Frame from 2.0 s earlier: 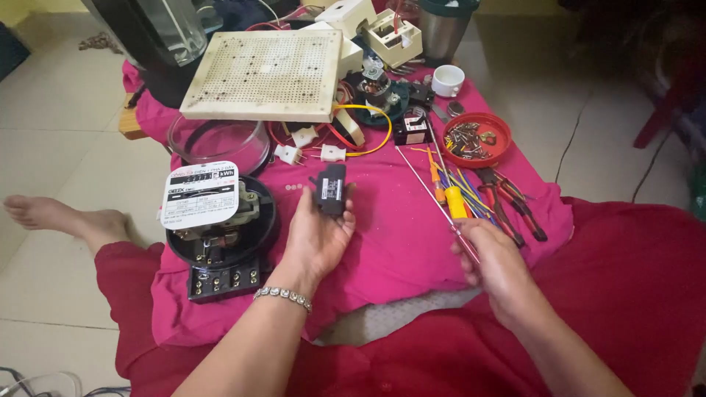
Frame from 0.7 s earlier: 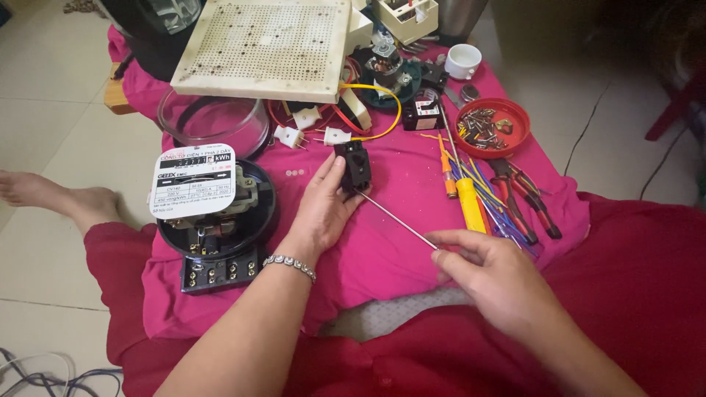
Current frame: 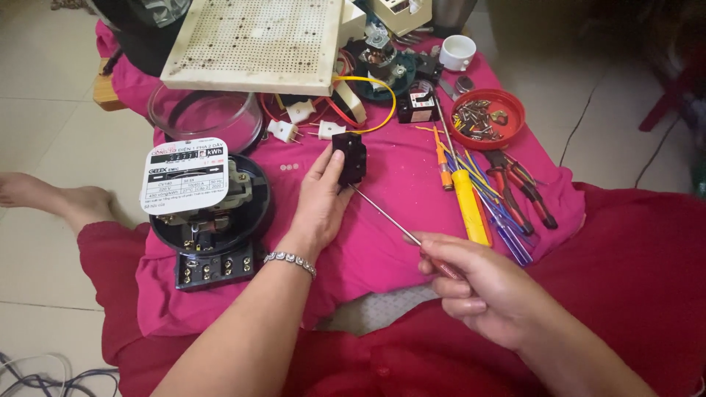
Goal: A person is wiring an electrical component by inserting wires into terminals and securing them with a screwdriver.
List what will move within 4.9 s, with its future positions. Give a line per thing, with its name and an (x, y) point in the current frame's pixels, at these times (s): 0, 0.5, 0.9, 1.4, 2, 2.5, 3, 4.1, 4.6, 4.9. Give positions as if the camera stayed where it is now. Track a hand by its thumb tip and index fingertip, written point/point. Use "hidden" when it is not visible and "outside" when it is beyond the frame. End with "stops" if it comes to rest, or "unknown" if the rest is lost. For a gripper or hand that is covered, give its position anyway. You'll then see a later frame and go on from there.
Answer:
red-handled screwdriver: (413, 238) (411, 240) (410, 245) (405, 241) (414, 238) (418, 233) (419, 229) (428, 220) (428, 220) (429, 214)
left hand: (339, 156)/(344, 142) (339, 157)/(343, 141) (342, 159)/(346, 142) (337, 159)/(340, 143) (336, 155)/(332, 142) (326, 155)/(328, 140) (331, 161)/(330, 141) (337, 162)/(336, 142) stops
right hand: (433, 245)/(417, 250) (417, 262)/(413, 233) (428, 244)/(413, 253) (413, 252)/(392, 236) (415, 258)/(400, 224) (429, 252)/(420, 227) (435, 235)/(418, 228) (440, 226)/(440, 215) (445, 221)/(447, 218) (447, 236)/(444, 215)

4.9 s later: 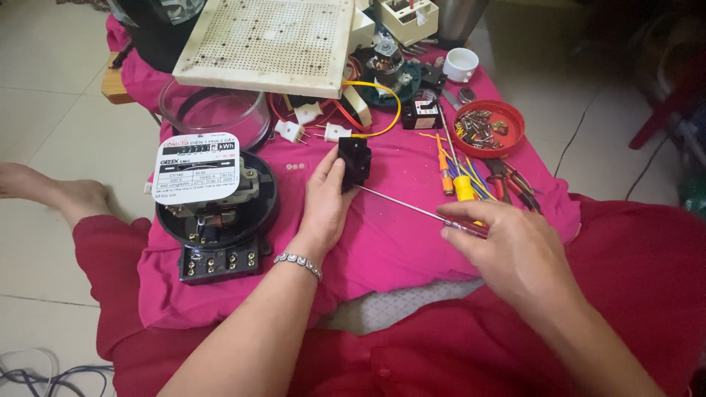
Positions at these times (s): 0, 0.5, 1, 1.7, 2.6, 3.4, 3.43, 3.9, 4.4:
black circuit breaker: (354, 162) (342, 159) (337, 160) (347, 158) (356, 160) (359, 158) (360, 159) (356, 159) (362, 158)
red-handled screwdriver: (432, 215) (435, 209) (435, 213) (439, 219) (430, 238) (433, 235) (432, 235) (425, 229) (434, 234)
left hand: (340, 162)/(345, 145) (336, 156)/(344, 151) (326, 156)/(337, 153) (349, 162)/(343, 147) (368, 169)/(347, 140) (369, 175)/(350, 144) (369, 175)/(350, 144) (364, 173)/(349, 144) (374, 173)/(352, 139)
right hand: (449, 236)/(446, 217) (457, 232)/(457, 215) (452, 227)/(446, 217) (451, 229)/(447, 222) (453, 236)/(434, 243) (437, 246)/(432, 232) (437, 247)/(430, 233) (439, 253)/(430, 227) (446, 243)/(432, 230)

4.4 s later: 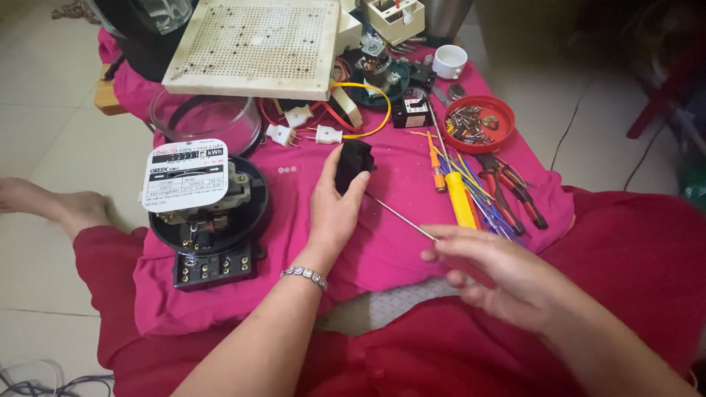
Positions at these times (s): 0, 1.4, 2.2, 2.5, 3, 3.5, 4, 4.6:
red-handled screwdriver: (429, 236) (430, 231) (429, 234) (429, 234) (427, 237) (424, 233) (423, 228) (417, 226)
right hand: (442, 244)/(427, 232) (444, 246)/(435, 231) (444, 239)/(428, 246) (440, 239)/(432, 250) (438, 240)/(429, 250) (433, 240)/(425, 244) (428, 235)/(423, 241) (422, 234)/(418, 235)

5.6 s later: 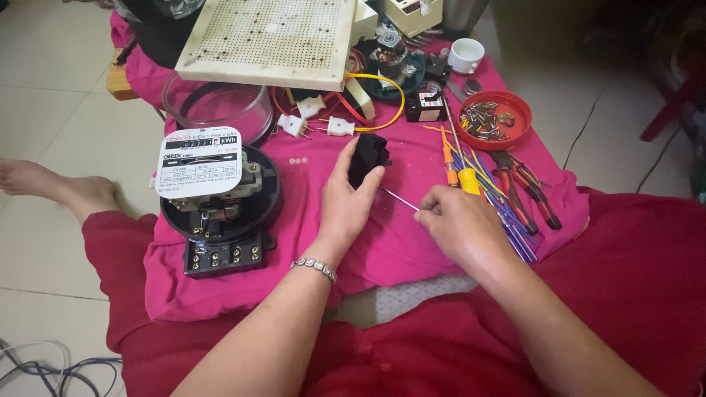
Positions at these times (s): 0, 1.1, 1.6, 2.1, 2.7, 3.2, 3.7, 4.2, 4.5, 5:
black circuit breaker: (368, 158) (360, 162) (364, 162) (365, 161) (380, 173) stops
red-handled screwdriver: (424, 213) (414, 184) stops
yellow-handled screwdriver: (468, 175) (468, 175) (474, 173) (429, 181) stops
bunch of short blue and yellow wires: (490, 180) (490, 180) (490, 180) (490, 180) (498, 180) (480, 169) stops
left hand: (382, 173)/(360, 140) (354, 153)/(338, 139) (364, 154)/(346, 136) (366, 153)/(348, 136) (381, 162)/(361, 152) (370, 163)/(364, 165) stops
right hand: (425, 219)/(422, 216) (461, 177)/(472, 171) (466, 200)/(486, 194) (469, 192)/(470, 185) (499, 179)/(502, 172) (481, 189)/(489, 181) (480, 185)/(488, 183) (493, 180)/(494, 179) stops

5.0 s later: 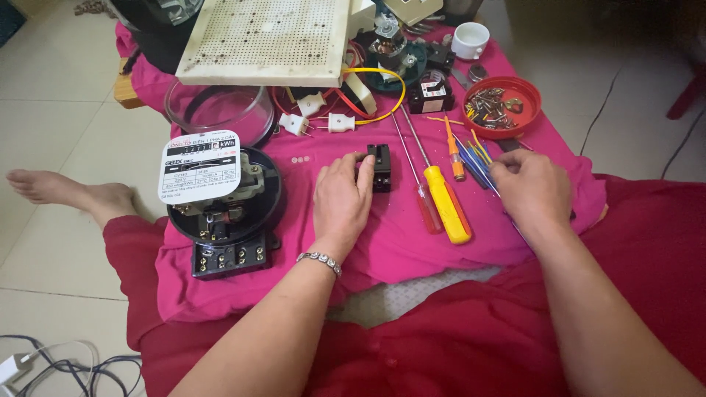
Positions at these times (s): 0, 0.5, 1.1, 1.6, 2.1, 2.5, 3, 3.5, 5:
short yellow wire: hidden hidden (462, 178) (462, 178) (459, 174) (476, 145) (474, 170) (467, 195) (467, 195)
blue-handled screwdriver: hidden hidden hidden hidden hidden hidden hidden (498, 197) (464, 177)
right hand: (496, 172)/(497, 168) (481, 176)/(481, 171) (474, 176)/(478, 174) (499, 174)/(500, 167) (471, 191)/(473, 188) (497, 169)/(494, 169) (471, 184)/(475, 159) (516, 172)/(519, 170) (474, 196)/(475, 192)

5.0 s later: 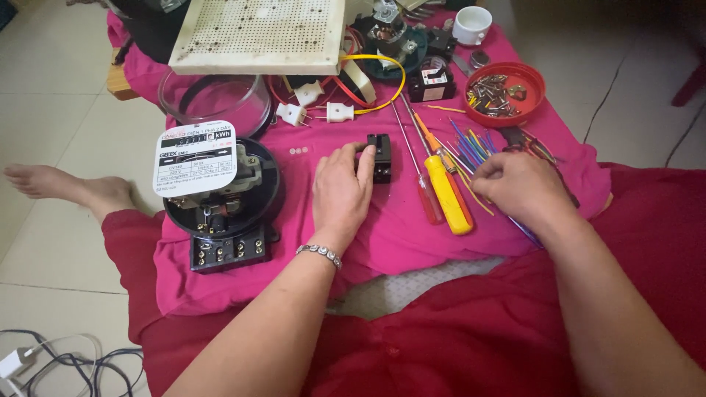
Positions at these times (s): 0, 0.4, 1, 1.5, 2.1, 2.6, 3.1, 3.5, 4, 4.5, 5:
short yellow wire: hidden hidden hidden (485, 151) (485, 151) (485, 151) (485, 151) (485, 151) (485, 151) (479, 154) (496, 141)
blue-handled screwdriver: (469, 165) (475, 166) (490, 182) stops
right hand: (478, 186)/(479, 182) (485, 184)/(488, 182) (485, 190)/(488, 190) (526, 169)/(523, 159) (509, 167)/(500, 163) (493, 168)/(507, 163) (501, 160)/(507, 159) (501, 165)/(501, 162) (497, 165)/(494, 160) (492, 171)/(494, 172) (503, 159)/(504, 156)

